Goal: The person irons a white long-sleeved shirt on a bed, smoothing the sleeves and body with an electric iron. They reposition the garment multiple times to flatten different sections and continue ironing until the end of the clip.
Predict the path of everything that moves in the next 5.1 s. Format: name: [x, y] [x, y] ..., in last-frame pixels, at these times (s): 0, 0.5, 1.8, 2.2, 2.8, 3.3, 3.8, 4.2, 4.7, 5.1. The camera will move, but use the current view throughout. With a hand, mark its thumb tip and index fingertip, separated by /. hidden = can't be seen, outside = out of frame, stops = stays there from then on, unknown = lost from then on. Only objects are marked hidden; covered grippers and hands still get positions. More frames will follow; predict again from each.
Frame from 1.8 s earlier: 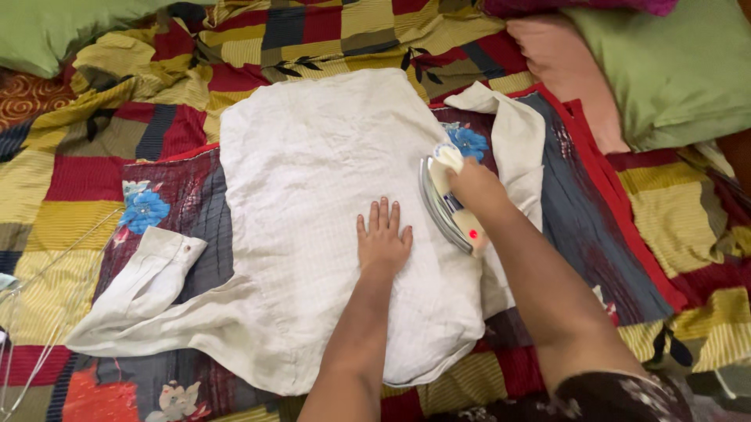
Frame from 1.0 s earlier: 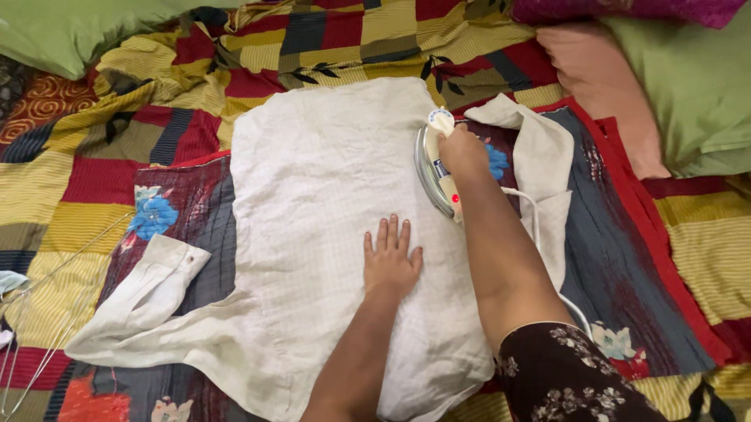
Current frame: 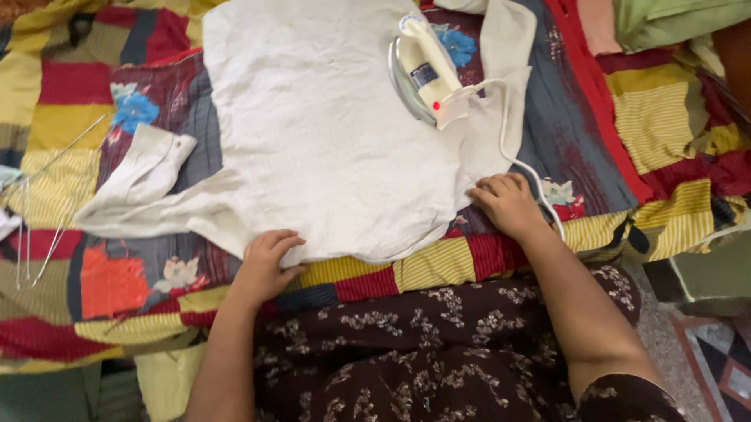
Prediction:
cream electric iron: [426, 73] [426, 73] [413, 89] [433, 146] [437, 183] [357, 206] [322, 217] [439, 185] [337, 218] [338, 214]
white long-sleeved shirt: [334, 123] [340, 132] [306, 126] [307, 126] [310, 129] [313, 129] [328, 135] stops
left hand: [305, 269]/[302, 242] [278, 273]/[285, 265] [392, 271]/[400, 256] [387, 267]/[394, 253] [263, 262]/[273, 255] [246, 257]/[254, 258] [249, 227]/[248, 213] [261, 224]/[249, 210] [237, 220]/[226, 229] [234, 219]/[225, 227]
right hand: [478, 203]/[471, 192] [512, 200]/[499, 199] [427, 74]/[431, 44] [452, 135]/[451, 96] [444, 176]/[448, 158] [365, 201]/[371, 182] [312, 216]/[323, 191] [449, 182]/[449, 164] [340, 218]/[350, 199] [335, 219]/[345, 197]

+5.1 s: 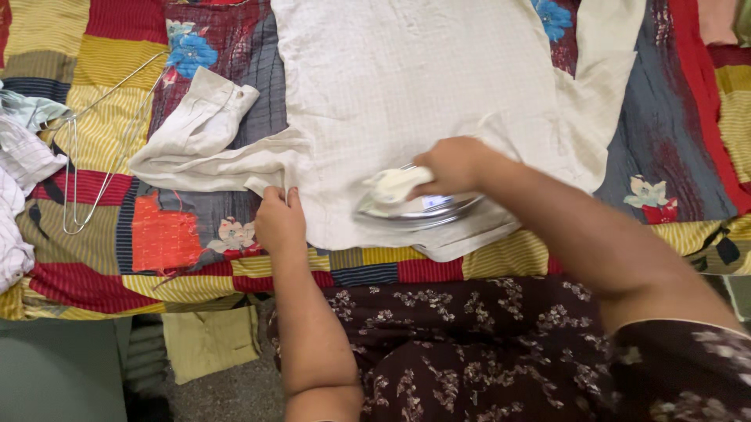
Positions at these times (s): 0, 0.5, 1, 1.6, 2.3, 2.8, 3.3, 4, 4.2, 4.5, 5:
cream electric iron: [417, 196] [553, 162] [422, 152] [323, 142] [356, 135] [323, 80] [375, 158] [306, 98] [330, 146] [352, 164] [349, 158]
left hand: [293, 188]/[282, 195] [373, 187]/[359, 161] [362, 191]/[327, 168] [360, 191]/[299, 174] [346, 179]/[313, 158] [345, 178]/[314, 156] [326, 177]/[297, 155] [321, 174]/[293, 153] [306, 165]/[276, 151] [305, 162]/[274, 149] [289, 168]/[248, 160]
right hand: [412, 200]/[420, 176] [562, 154]/[572, 141] [415, 145]/[438, 131] [310, 127]/[338, 114] [350, 109]/[379, 110] [307, 46]/[333, 51] [367, 136]/[395, 134] [289, 67]/[317, 68] [319, 122]/[345, 114] [340, 141]/[372, 140] [339, 139]/[366, 129]

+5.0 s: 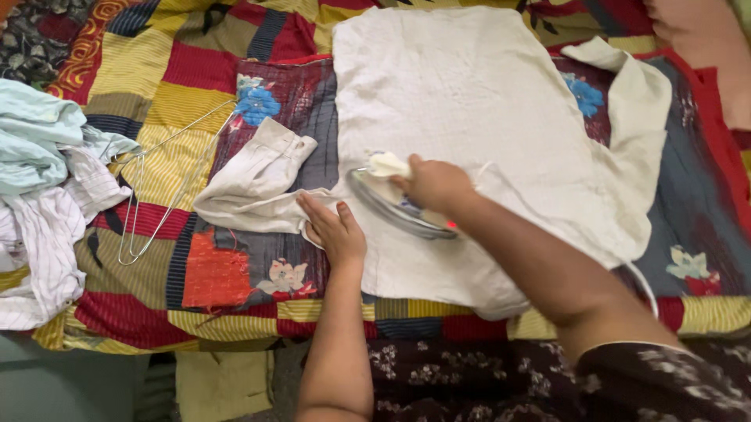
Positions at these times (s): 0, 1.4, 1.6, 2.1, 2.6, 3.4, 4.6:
cream electric iron: [399, 197] [495, 143] [550, 156] [519, 122] [525, 127] [523, 90] [500, 140]
left hand: [342, 203]/[303, 194] [427, 185]/[402, 159] [428, 180]/[404, 155] [459, 168]/[443, 142] [458, 166]/[443, 141] [461, 166]/[445, 141] [383, 170]/[364, 146]
right hand: [392, 179]/[415, 171] [493, 116]/[515, 117] [556, 126]/[579, 132] [526, 91]/[548, 99] [531, 96]/[551, 104] [533, 55]/[553, 66] [497, 110]/[512, 120]

